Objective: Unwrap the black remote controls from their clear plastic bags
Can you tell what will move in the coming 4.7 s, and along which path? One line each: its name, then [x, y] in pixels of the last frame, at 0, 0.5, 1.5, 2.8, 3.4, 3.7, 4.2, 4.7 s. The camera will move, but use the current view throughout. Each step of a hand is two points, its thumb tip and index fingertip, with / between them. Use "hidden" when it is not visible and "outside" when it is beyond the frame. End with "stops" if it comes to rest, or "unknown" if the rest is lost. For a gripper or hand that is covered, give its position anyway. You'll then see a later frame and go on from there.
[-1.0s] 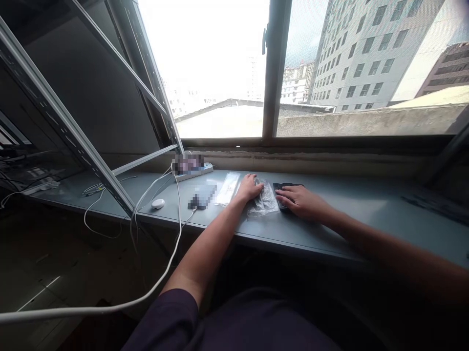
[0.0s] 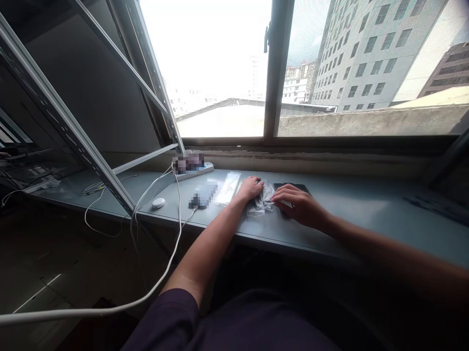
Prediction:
black remote control: [267, 196] [274, 189] [271, 183] [284, 198] stops
clear plastic bag: [268, 198] [273, 189] [271, 182] [283, 196] [284, 197] [284, 197] [284, 196] [281, 192]
left hand: [263, 181]/[261, 180] [261, 178]/[261, 178] [260, 164]/[260, 166] [271, 168]/[265, 185] [269, 167]/[263, 186] [275, 172]/[267, 188] [269, 167]/[264, 188] [271, 169]/[261, 187]
right hand: [274, 205]/[271, 208] [287, 186]/[287, 188] [289, 191]/[287, 195] [275, 199]/[276, 203] [275, 199]/[279, 201] stops

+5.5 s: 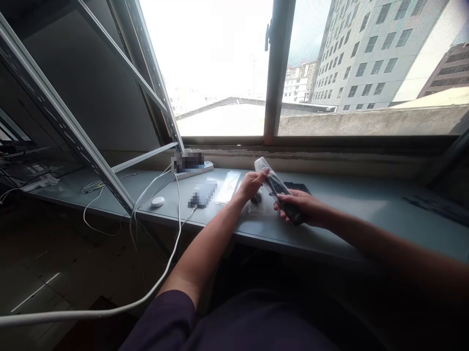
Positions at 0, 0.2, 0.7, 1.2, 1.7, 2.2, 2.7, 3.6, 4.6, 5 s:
black remote control: [284, 198] [284, 199] [289, 202] [288, 202] [293, 205] [297, 190] [299, 191] stops
clear plastic bag: [277, 186] [276, 186] [278, 186] [272, 181] [258, 172] [257, 167] [261, 168] [246, 160] [288, 161] [284, 162]
left hand: [272, 169]/[264, 186] [273, 168]/[263, 187] [275, 172]/[268, 190] [273, 171]/[263, 189] [259, 162]/[259, 174] [262, 162]/[265, 168] [249, 157]/[253, 166] [253, 163]/[255, 161] [256, 163]/[262, 162] [275, 175]/[275, 175]
right hand: [275, 196]/[277, 198] [276, 196]/[278, 198] [276, 197]/[276, 198] [275, 198]/[275, 200] [279, 197]/[274, 200] [286, 183]/[278, 177] [287, 183]/[280, 179] [288, 182]/[283, 173] [292, 178]/[284, 170] [292, 180]/[282, 175]

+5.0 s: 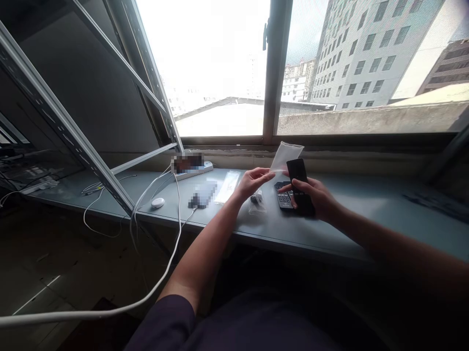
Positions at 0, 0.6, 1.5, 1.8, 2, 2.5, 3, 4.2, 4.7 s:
black remote control: [300, 187] [304, 188] [297, 199] [298, 193] [297, 195] [299, 194] [300, 193] [295, 185] [293, 181]
clear plastic bag: [284, 162] [241, 170] [255, 183] [261, 180] [265, 178] [264, 200] [243, 186] [230, 185] [230, 185]
left hand: [275, 175]/[275, 174] [258, 169]/[258, 170] [269, 177]/[275, 171] unknown
right hand: [292, 180]/[282, 175] [291, 180]/[280, 181] [284, 194]/[273, 198] [285, 185]/[276, 187] [282, 187]/[275, 188] [283, 185]/[280, 186] [284, 183]/[282, 185] [295, 176]/[288, 177] [291, 179]/[292, 176]

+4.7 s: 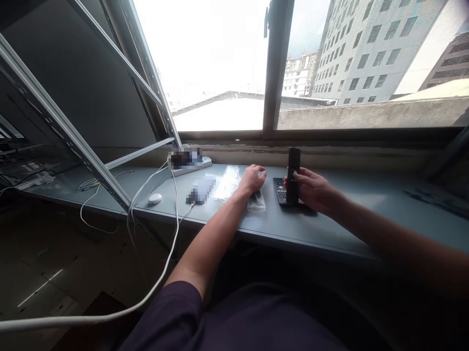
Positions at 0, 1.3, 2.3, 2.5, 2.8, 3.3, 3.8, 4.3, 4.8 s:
black remote control: [293, 176] [322, 171] [329, 204] [329, 204] hidden hidden hidden hidden hidden
black remote control: [256, 197] [256, 197] [252, 187] [254, 182] [272, 184] [296, 189] [293, 188] stops
clear plastic bag: [256, 201] [256, 201] [251, 189] [254, 184] [272, 184] [296, 189] [293, 187] [289, 184] [287, 182]
left hand: [265, 172]/[267, 172] [261, 182]/[260, 173] [262, 172]/[254, 164] [257, 166]/[252, 160] [264, 166]/[259, 160] [281, 162]/[275, 165] [276, 162]/[282, 171] stops
right hand: [291, 175]/[292, 172] [314, 169]/[331, 148] [303, 176]/[306, 171] [294, 179]/[292, 171] [285, 184]/[280, 174] [289, 181]/[286, 179] [285, 185]/[283, 192] stops

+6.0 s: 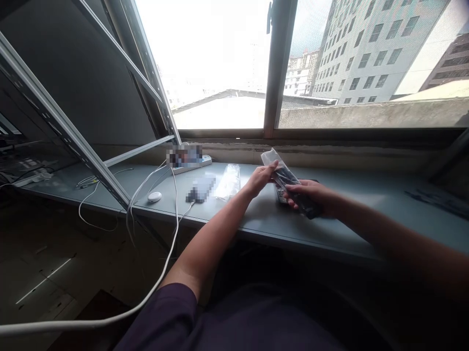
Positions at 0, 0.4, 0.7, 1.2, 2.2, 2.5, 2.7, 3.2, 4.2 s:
black remote control: [296, 190] [297, 191] [297, 191] [297, 194] [299, 195] [303, 194] [306, 187] [305, 187] [309, 182]
clear plastic bag: [285, 175] [284, 175] [280, 172] [278, 172] [275, 171] [257, 163] [251, 161] [268, 167] [264, 164]
left hand: [282, 159]/[282, 175] [284, 163]/[284, 177] [281, 160]/[281, 172] [283, 163]/[282, 174] [286, 164]/[283, 179] [256, 153]/[261, 160] [247, 156]/[253, 157] [268, 158]/[272, 160] [254, 164]/[252, 160]
right hand: [283, 188]/[285, 190] [283, 187]/[285, 189] [282, 187]/[285, 190] [282, 188]/[284, 191] [283, 187]/[284, 193] [285, 184]/[282, 187] [290, 178]/[286, 174] [289, 179]/[284, 172] [292, 176]/[289, 166]

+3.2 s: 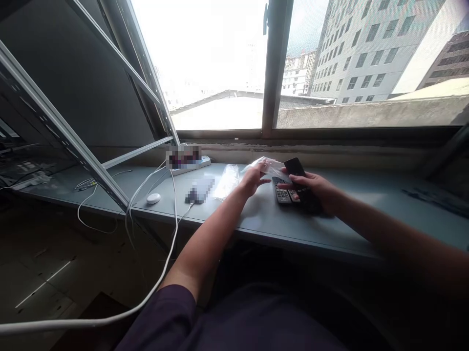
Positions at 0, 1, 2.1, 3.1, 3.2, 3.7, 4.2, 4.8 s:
black remote control: [303, 186] [307, 182] [303, 187] [299, 196] [299, 195] [300, 194] [299, 194] [297, 185]
clear plastic bag: [267, 168] [262, 164] [268, 169] [260, 172] [261, 173] [253, 159] [231, 185] [228, 182]
left hand: [266, 158]/[271, 161] [253, 164]/[251, 160] [264, 157]/[268, 158] [267, 167]/[274, 153] [264, 162]/[273, 153] [257, 155]/[250, 149] [237, 168]/[232, 159] [289, 157]/[291, 159]
right hand: [288, 179]/[282, 172] [290, 176]/[287, 166] [287, 180]/[280, 176] [284, 191]/[274, 189] [284, 190]/[274, 188] [282, 188]/[276, 184] [282, 187]/[277, 184] [289, 173]/[285, 180]

